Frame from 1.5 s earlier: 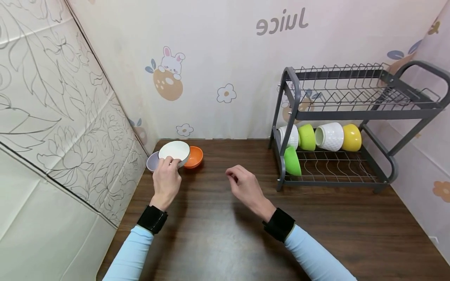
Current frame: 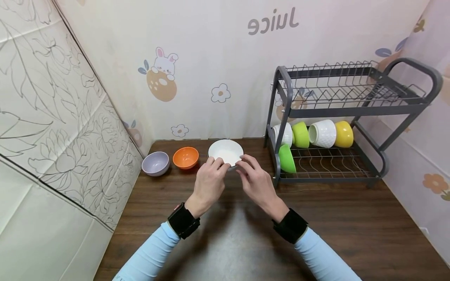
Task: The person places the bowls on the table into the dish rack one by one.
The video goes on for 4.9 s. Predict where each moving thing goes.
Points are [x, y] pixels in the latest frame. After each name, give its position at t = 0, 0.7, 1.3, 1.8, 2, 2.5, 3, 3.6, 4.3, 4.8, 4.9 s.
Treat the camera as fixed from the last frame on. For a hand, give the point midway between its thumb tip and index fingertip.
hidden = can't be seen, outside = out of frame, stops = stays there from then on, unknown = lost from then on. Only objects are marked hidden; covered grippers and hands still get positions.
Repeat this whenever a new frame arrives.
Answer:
white bowl with dark rim: [226, 152] [242, 152] [256, 150] [281, 151] [289, 152] [304, 150] [307, 150] [307, 151] [309, 154] stops
left hand: [231, 169] [246, 169] [260, 165] [277, 159] [284, 159] [290, 160] [289, 163] stops
right hand: [244, 169] [255, 171] [271, 167] [294, 168] [303, 169] [321, 167] [324, 162] stops

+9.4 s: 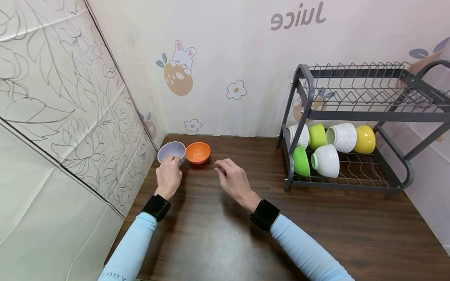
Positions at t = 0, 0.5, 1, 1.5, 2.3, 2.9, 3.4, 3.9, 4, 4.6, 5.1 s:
lavender bowl: [172, 152] [190, 149] [207, 151] [225, 153] [241, 153] [263, 150] [294, 153] [325, 155] [329, 154] [356, 154] [361, 158]
left hand: [184, 165] [201, 164] [216, 168] [232, 169] [245, 172] [267, 164] [280, 159] [295, 162] [296, 162] [301, 166] [302, 169]
right hand: [222, 169] [230, 163] [235, 160] [241, 164] [254, 170] [278, 167] [309, 171] [341, 175] [345, 175] [375, 174] [383, 172]

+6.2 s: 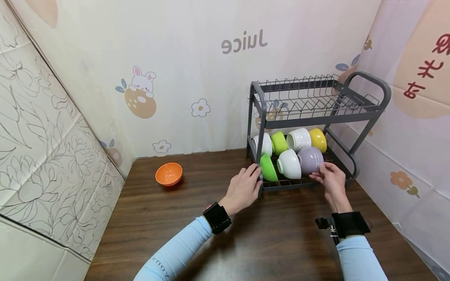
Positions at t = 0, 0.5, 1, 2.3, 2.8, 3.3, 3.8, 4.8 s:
orange bowl: [169, 174] [169, 174] [169, 174] [169, 174] [165, 174] [165, 174] [166, 175] [187, 166]
left hand: [269, 175] [269, 176] [269, 175] [214, 176] [182, 180] [177, 184] [174, 185] [195, 180]
right hand: [328, 164] [330, 164] [332, 163] [234, 179] [209, 179] [203, 180] [203, 180] [215, 172]

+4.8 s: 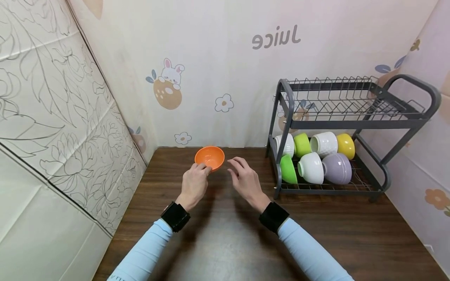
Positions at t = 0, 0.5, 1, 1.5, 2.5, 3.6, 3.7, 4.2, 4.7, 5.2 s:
orange bowl: [210, 158] [220, 159] [232, 158] [249, 158] [284, 166] [359, 154] [363, 153] [363, 160] [360, 166] [359, 168]
left hand: [216, 172] [225, 173] [233, 173] [244, 167] [271, 168] [287, 173] stops
right hand: [235, 167] [236, 170] [243, 174] [260, 174] [295, 185] [380, 165] [384, 164] [385, 166] [379, 170] [379, 171]

